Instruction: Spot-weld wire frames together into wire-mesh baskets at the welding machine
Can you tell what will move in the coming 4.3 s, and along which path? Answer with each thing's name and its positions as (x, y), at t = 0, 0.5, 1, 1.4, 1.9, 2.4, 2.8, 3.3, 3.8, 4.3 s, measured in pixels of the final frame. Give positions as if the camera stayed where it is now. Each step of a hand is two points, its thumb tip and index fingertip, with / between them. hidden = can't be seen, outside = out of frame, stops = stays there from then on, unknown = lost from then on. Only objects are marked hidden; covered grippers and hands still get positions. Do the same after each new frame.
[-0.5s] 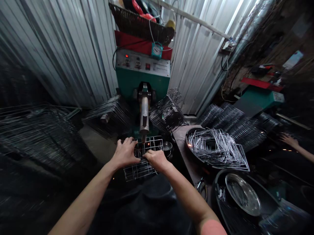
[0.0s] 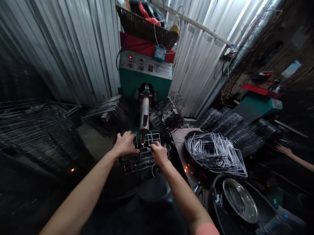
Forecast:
wire-mesh basket: (141, 152) (139, 150) (138, 158) (138, 176) (122, 174) (118, 173) (117, 176) (117, 174) (117, 171) (120, 168)
small bunch of short wire pieces: (151, 148) (170, 168) (180, 176) (180, 184) (182, 187) (173, 187) (147, 169) (143, 173) (140, 169) (142, 160)
left hand: (137, 150)/(136, 137) (136, 148)/(128, 129) (126, 160)/(118, 144) (130, 182)/(126, 157) (133, 179)/(133, 156) (134, 178)/(134, 156) (134, 178)/(137, 157) (132, 176)/(137, 155) (130, 172)/(135, 152) (134, 164)/(136, 146)
right hand: (151, 150)/(148, 147) (170, 168)/(169, 165) (177, 178)/(177, 175) (180, 178)/(180, 177) (181, 183)/(180, 182) (170, 189)/(169, 185) (141, 171)/(144, 170) (139, 177)/(137, 171) (137, 172)/(134, 170) (139, 163)/(138, 161)

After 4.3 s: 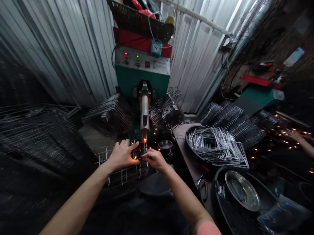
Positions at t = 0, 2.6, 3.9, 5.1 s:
wire-mesh basket: (124, 166) (132, 168) (142, 168) (144, 162)
small bunch of short wire pieces: hidden (191, 187) (144, 173) (143, 166)
left hand: (137, 161)/(138, 144) (123, 174)/(119, 157) (137, 174)/(136, 155) (137, 166)/(136, 148)
right hand: (142, 160)/(141, 159) (191, 186)/(189, 187) (147, 175)/(141, 174) (147, 167)/(142, 165)

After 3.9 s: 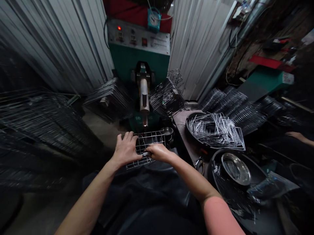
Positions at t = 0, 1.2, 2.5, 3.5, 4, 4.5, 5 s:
wire-mesh basket: (145, 149) (146, 144) (146, 134) (145, 131) (146, 135) (134, 156) (125, 152)
small bunch of short wire pieces: (146, 153) (145, 146) (154, 130) (176, 150) (169, 149) (160, 147) (150, 145)
left hand: (140, 154)/(138, 137) (139, 147)/(138, 131) (142, 133)/(138, 121) (135, 131)/(126, 120) (132, 135)/(126, 120) (137, 156)/(134, 135) (140, 153)/(142, 134)
right hand: (149, 154)/(144, 154) (149, 147)/(145, 146) (152, 132)/(150, 129) (175, 149)/(174, 147) unknown

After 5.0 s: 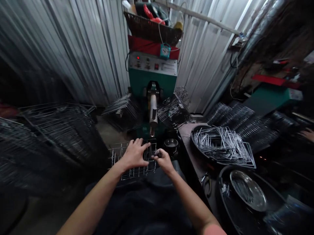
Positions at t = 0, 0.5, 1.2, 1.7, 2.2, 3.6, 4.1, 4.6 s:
wire-mesh basket: (132, 161) (133, 158) (134, 155) (134, 154) (137, 149) hidden hidden (140, 145)
small bunch of short wire pieces: (156, 155) (155, 158) (153, 152) (152, 149) (157, 147) hidden hidden hidden
small bunch of short wire pieces: hidden hidden hidden hidden hidden (224, 192) (226, 192) (202, 172)
left hand: (146, 162)/(149, 144) (146, 160)/(149, 144) (144, 153)/(147, 138) (145, 150)/(149, 136) (147, 144)/(148, 131) unknown
right hand: (153, 156)/(156, 156) (152, 161)/(149, 158) (151, 154)/(148, 153) (152, 150)/(148, 149) (154, 149)/(153, 145) (224, 193)/(226, 197) (227, 190)/(225, 191) (201, 171)/(201, 170)

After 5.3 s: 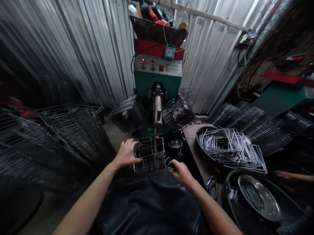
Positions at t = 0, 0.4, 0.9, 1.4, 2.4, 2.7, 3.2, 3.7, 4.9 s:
wire-mesh basket: (147, 155) (153, 161) (157, 160) (158, 156) (157, 154) (156, 151) (155, 146) (153, 143) (139, 158)
small bunch of short wire pieces: (170, 166) (154, 160) (157, 165) (157, 161) (157, 155) (157, 150) (158, 142) (180, 162) (165, 160)
left hand: (140, 158)/(138, 143) (149, 168)/(149, 151) (152, 164)/(151, 148) (152, 159)/(152, 145) (152, 155)/(152, 142) (152, 151)/(151, 138) (153, 144)/(151, 134) (153, 138)/(150, 129) (149, 165)/(149, 146)
right hand: (170, 170)/(168, 168) (157, 164)/(153, 161) (160, 168)/(156, 165) (161, 162)/(156, 160) (160, 156)/(156, 155) (160, 152)/(156, 150) (160, 145)/(156, 143) (178, 162)/(176, 163) (163, 167)/(164, 162)

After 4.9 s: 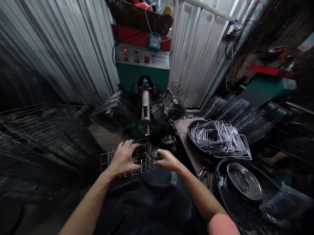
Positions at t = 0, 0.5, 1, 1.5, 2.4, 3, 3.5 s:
wire-mesh basket: (128, 159) (127, 162) (127, 162) (125, 159) (126, 154) (128, 156) (132, 151)
small bunch of short wire pieces: (156, 157) (151, 157) (151, 160) (148, 156) (148, 148) (147, 147) (148, 142)
left hand: (139, 164)/(139, 145) (143, 163)/(144, 144) (143, 161)/(144, 144) (139, 158)/(142, 141) (142, 151)/(143, 136) (140, 152)/(142, 135) (142, 145)/(142, 130)
right hand: (154, 164)/(155, 160) (149, 157)/(146, 157) (149, 163)/(147, 158) (145, 158)/(143, 156) (146, 151)/(145, 150) (148, 151)/(143, 149) (148, 143)/(143, 142)

